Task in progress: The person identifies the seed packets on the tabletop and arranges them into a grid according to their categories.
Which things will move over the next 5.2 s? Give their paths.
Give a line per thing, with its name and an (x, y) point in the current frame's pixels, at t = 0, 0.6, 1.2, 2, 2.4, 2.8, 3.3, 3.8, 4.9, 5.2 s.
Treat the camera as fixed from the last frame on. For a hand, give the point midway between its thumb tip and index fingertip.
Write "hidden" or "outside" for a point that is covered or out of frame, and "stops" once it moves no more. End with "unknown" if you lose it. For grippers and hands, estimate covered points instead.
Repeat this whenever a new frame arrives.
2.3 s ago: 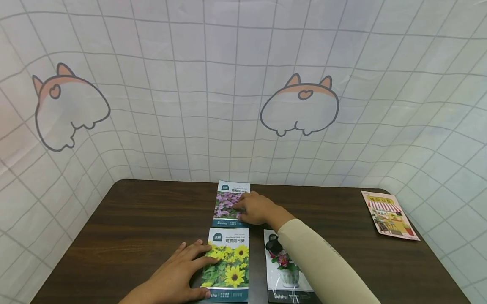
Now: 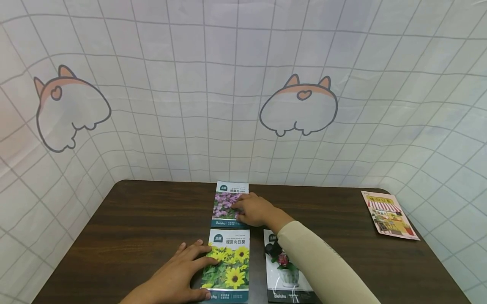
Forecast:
pink seed packet with striped awning design: (389, 215) (389, 215) (389, 215) (389, 215) (389, 215) (389, 215) (387, 215) (387, 214) (379, 213) (369, 213)
right hand: (233, 210) (233, 210) (240, 206) (293, 197) (321, 196) (343, 198) (368, 205) (377, 214) (367, 217) (360, 217)

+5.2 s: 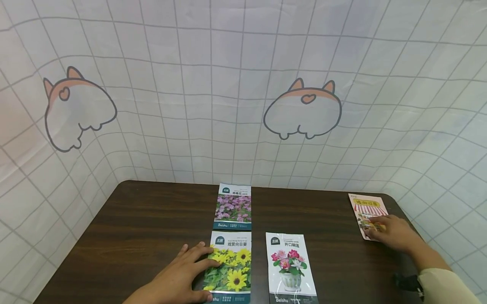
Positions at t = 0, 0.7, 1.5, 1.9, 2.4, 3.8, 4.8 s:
pink seed packet with striped awning design: (373, 217) (358, 216) (339, 213) (334, 213) (324, 212) (302, 210) (290, 210)
right hand: (363, 222) (349, 222) (331, 221) (326, 220) (317, 220) (296, 218) (286, 217)

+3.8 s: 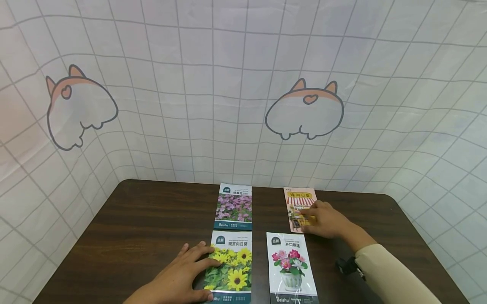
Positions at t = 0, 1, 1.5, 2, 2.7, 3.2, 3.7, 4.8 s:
pink seed packet with striped awning design: (303, 210) (290, 210) (287, 209) (283, 209) stops
right hand: (296, 218) (286, 217) (282, 216) (278, 216) stops

